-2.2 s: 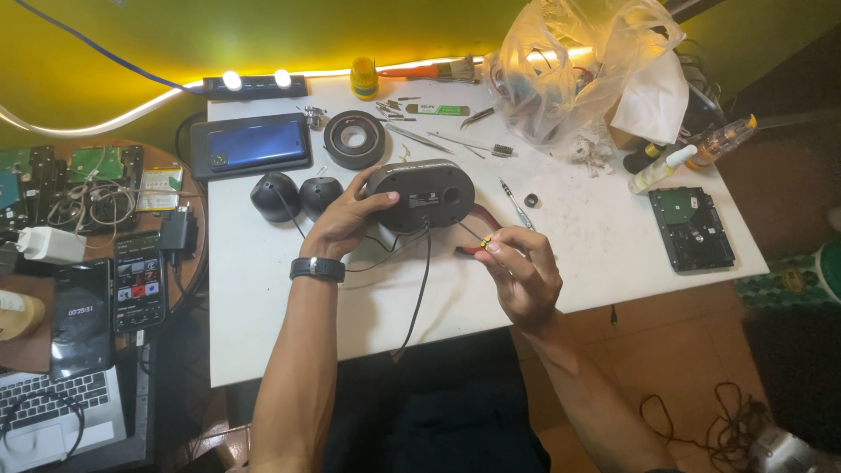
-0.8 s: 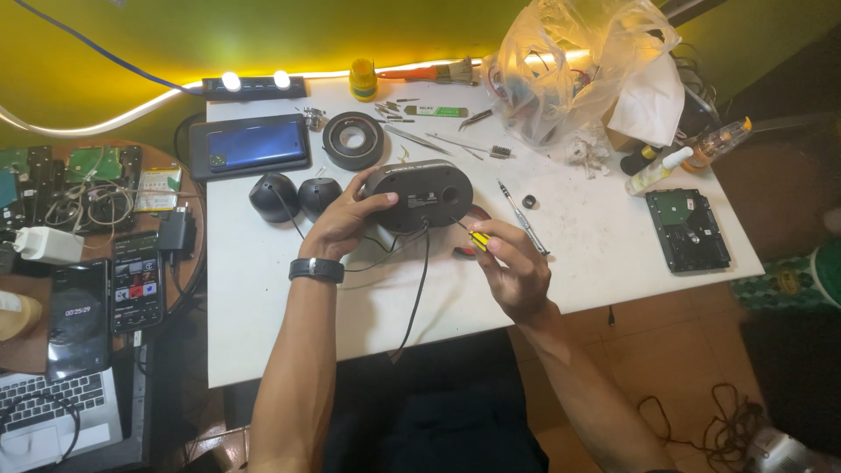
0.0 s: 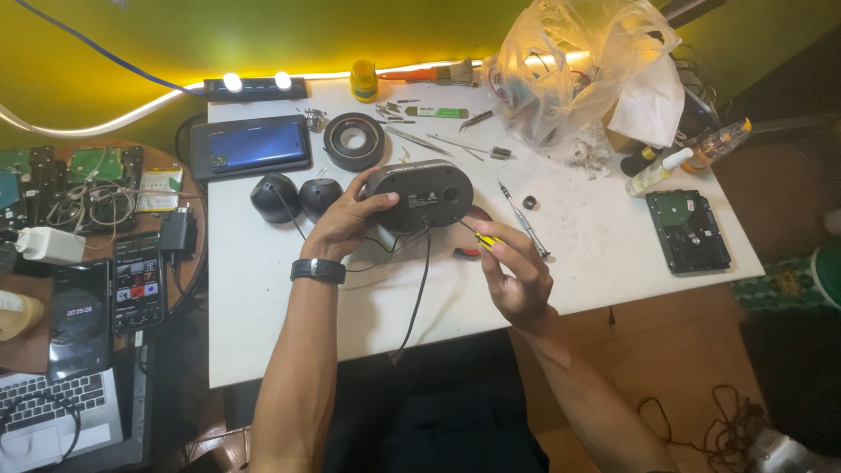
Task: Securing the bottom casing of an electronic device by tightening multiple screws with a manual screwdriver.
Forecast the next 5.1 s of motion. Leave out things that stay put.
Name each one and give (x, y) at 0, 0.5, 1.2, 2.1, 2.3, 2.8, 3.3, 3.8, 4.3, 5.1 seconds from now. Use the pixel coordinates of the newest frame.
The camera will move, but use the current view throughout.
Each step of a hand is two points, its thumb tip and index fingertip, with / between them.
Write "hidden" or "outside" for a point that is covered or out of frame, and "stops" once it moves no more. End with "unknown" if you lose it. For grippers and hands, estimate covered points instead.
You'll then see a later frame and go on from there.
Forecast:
yellow and black screwdriver: (482, 238) (515, 242) (507, 239) (473, 243) (477, 244) (479, 246) (476, 245) (473, 238) (478, 244) hidden
left hand: (404, 197)/(383, 165) (407, 194)/(385, 163) (405, 196)/(382, 164) (404, 195)/(381, 163) (404, 196)/(381, 163) (404, 197)/(382, 163) (403, 196)/(381, 164) (403, 197)/(382, 165) (405, 196)/(382, 163) (403, 175)/(381, 166)
right hand: (478, 244)/(491, 243) (520, 252)/(552, 251) (506, 246)/(532, 243) (471, 251)/(479, 251) (469, 248)/(486, 254) (472, 250)/(491, 255) (469, 251)/(483, 255) (471, 248)/(471, 242) (468, 248)/(481, 246) (477, 182)/(475, 176)

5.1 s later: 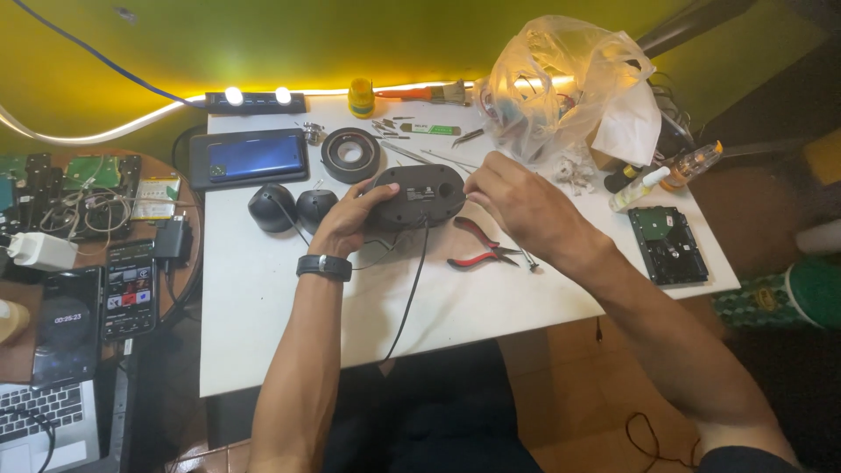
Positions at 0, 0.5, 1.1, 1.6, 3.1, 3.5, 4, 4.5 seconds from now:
right hand: (471, 194)/(470, 188) (459, 195)/(476, 179) (464, 195)/(490, 189) (465, 196)/(499, 190) (480, 208)/(480, 195) (465, 204)/(478, 184) (480, 213)/(460, 192) (467, 215)/(460, 195)

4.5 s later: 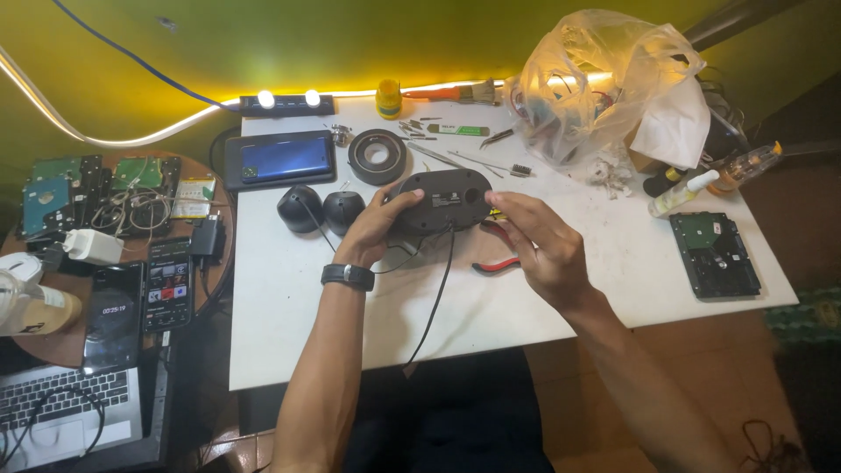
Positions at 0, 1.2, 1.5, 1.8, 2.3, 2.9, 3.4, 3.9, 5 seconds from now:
yellow and black screwdriver: (495, 214) (500, 217) (503, 217) (498, 215) (499, 218) (505, 227) (470, 259) (445, 240) (430, 221)
left hand: (425, 192)/(405, 183) (426, 194)/(405, 182) (426, 194)/(405, 181) (427, 196)/(404, 182) (428, 195)/(406, 182) (425, 202)/(406, 182) (428, 209)/(406, 182) (427, 194)/(404, 186) (426, 193)/(406, 188)
right hand: (494, 221)/(486, 201) (495, 222)/(505, 204) (501, 223)/(511, 208) (494, 225)/(501, 205) (491, 228)/(496, 203) (517, 233)/(531, 202) (471, 267)/(478, 243) (438, 244)/(435, 218) (428, 224)/(430, 203)

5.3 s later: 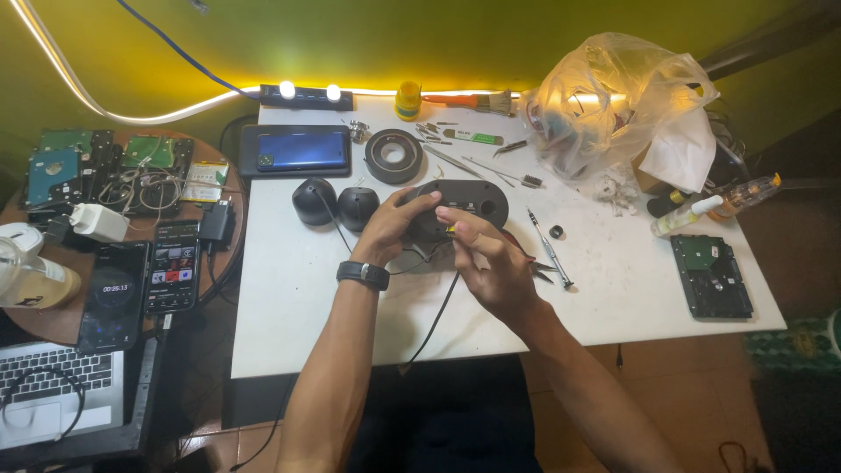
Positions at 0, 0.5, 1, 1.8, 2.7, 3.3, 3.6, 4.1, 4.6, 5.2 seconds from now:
right hand: (448, 235)/(451, 220) (453, 236)/(461, 222) (447, 231)/(456, 211) (453, 232)/(468, 213) (455, 226)/(456, 209) (453, 232)/(444, 213) (440, 222)/(451, 202) (441, 228)/(440, 200) (446, 226)/(438, 206) (449, 227)/(436, 184)

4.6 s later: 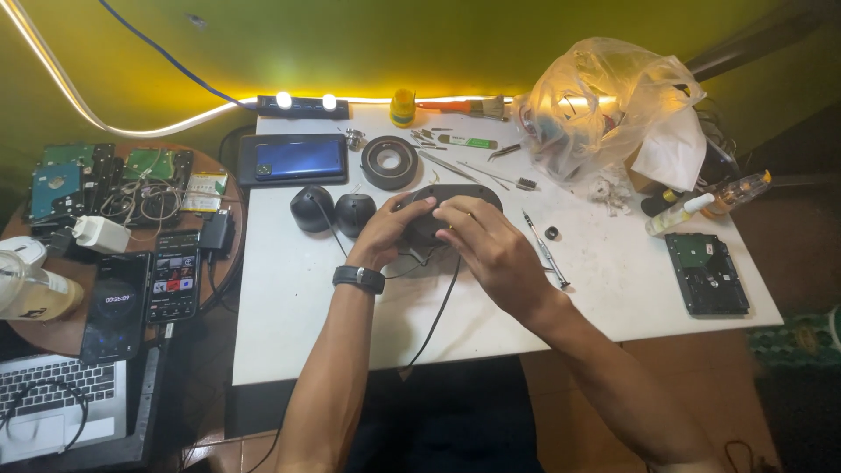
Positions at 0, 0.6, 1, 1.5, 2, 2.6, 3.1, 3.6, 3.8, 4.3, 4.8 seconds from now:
yellow and black screwdriver: (445, 229) (450, 223) (448, 224) hidden hidden hidden (466, 254) (568, 213) (571, 215) (558, 221) (534, 219)
left hand: (437, 201)/(415, 195) (437, 202)/(414, 195) (441, 198)/(418, 191) (440, 202)/(416, 194) (438, 201)/(415, 194) (437, 205)/(414, 195) (447, 210)/(420, 193) (447, 219)/(421, 190) (447, 227)/(425, 188) stops
right hand: (439, 229)/(431, 210) (443, 231)/(429, 189) (446, 223)/(435, 205) (441, 229)/(428, 201) (439, 237)/(422, 212) (447, 240)/(429, 220) (458, 259)/(457, 236) (591, 219)/(610, 192) (593, 223)/(610, 199) (576, 230)/(588, 206) (536, 224)/(540, 204)

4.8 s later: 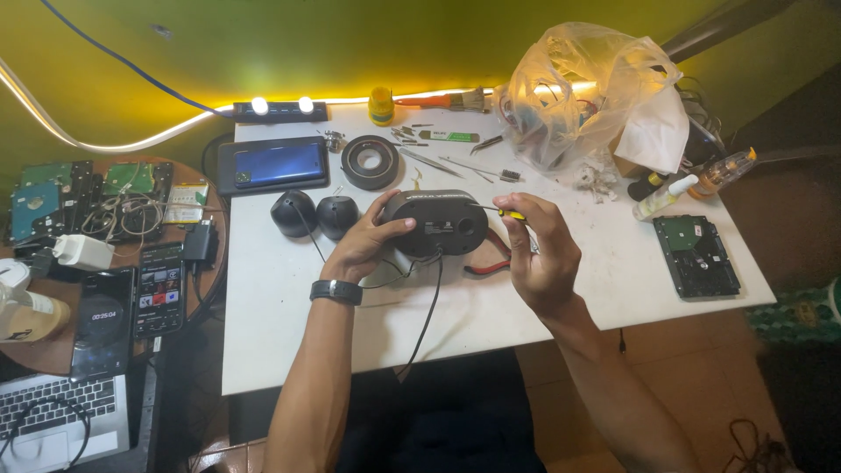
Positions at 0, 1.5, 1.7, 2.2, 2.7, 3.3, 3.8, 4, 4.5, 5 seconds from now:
yellow and black screwdriver: (506, 213) (485, 212) (489, 209) (504, 210) (530, 219) (509, 212) (495, 216) (493, 217) (484, 222) (482, 220)
right hand: (509, 218)/(511, 197) (488, 215)/(485, 199) (485, 212)/(478, 190) (506, 217)/(508, 185) (539, 227)/(556, 191) (512, 219)/(519, 186) (494, 224)/(493, 193) (491, 220)/(489, 193) (485, 219)/(476, 196) (480, 225)/(484, 206)

